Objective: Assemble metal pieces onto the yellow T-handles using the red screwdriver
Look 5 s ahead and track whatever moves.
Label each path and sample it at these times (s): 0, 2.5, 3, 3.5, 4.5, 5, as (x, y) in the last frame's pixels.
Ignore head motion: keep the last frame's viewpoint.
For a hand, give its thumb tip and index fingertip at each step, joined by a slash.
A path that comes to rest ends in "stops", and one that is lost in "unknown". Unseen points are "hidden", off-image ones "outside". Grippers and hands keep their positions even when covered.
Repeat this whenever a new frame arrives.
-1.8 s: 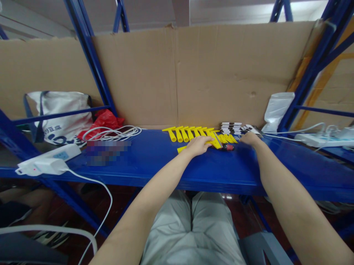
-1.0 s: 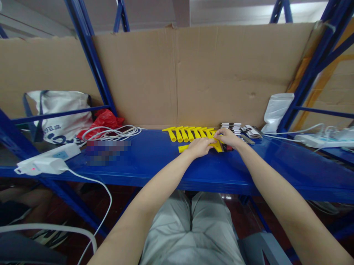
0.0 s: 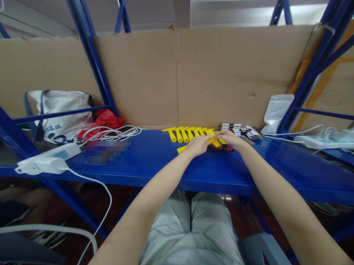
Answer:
yellow T-handle: (201, 144) (195, 148) (198, 149) (198, 149) (195, 149) (193, 149)
red and black screwdriver: (222, 148) (222, 148) (222, 148) (222, 148) (216, 147) (220, 133)
left hand: (209, 143)/(213, 137) (203, 140)/(203, 138) (207, 142)/(207, 140) (206, 141)/(207, 138) unknown
right hand: (213, 136)/(212, 137) (234, 137)/(232, 137) (212, 137)/(211, 139) (209, 135)/(209, 133) (222, 152)/(229, 151) (223, 125)/(230, 131)

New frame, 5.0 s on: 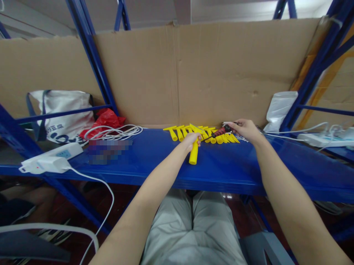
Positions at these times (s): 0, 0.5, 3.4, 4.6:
red and black screwdriver: (222, 131) (232, 123) (229, 123) (229, 123)
right hand: (225, 123)/(232, 129) (241, 108)/(245, 116) (239, 110)/(245, 118) (240, 109)/(240, 116)

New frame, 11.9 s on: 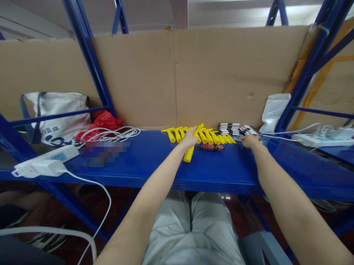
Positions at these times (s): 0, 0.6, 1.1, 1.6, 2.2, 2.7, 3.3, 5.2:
yellow T-handle: (192, 145) (194, 146) (194, 146) (194, 146) (200, 140) (201, 140) (201, 137) (197, 144)
left hand: (196, 140)/(199, 125) (198, 143)/(203, 134) (199, 143)/(205, 134) (200, 143)/(205, 134) (202, 143)/(211, 136) (201, 143)/(210, 136) (201, 141)/(209, 132) (204, 141)/(197, 123)

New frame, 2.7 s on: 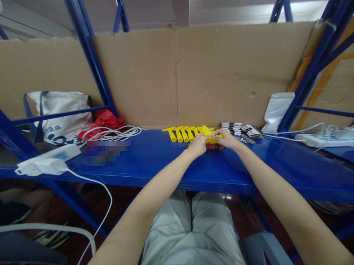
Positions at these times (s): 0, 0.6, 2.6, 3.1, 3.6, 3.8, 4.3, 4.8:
yellow T-handle: (202, 140) (203, 137) (199, 143) (198, 144) (200, 145) (201, 146) (203, 147) (203, 148)
left hand: (202, 143)/(212, 135) (202, 140)/(210, 132) (205, 141)/(198, 122) (206, 141)/(199, 122) (209, 141)/(203, 126) (209, 143)/(205, 127) (212, 145)/(211, 130) (212, 147)/(212, 131)

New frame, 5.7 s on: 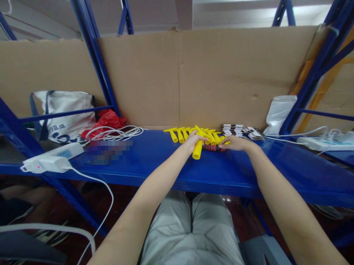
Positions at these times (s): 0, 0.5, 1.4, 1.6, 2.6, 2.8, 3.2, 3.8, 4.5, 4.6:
red and black screwdriver: (212, 148) (213, 145) (235, 126) (235, 124) (233, 123) stops
right hand: (218, 146)/(219, 148) (217, 147)/(220, 148) (250, 111)/(246, 116) (250, 110)/(245, 115) (248, 110)/(245, 116) (247, 111)/(245, 116) (247, 111)/(247, 118) (248, 117)/(244, 118) (247, 111)/(245, 115) (246, 110)/(243, 115)

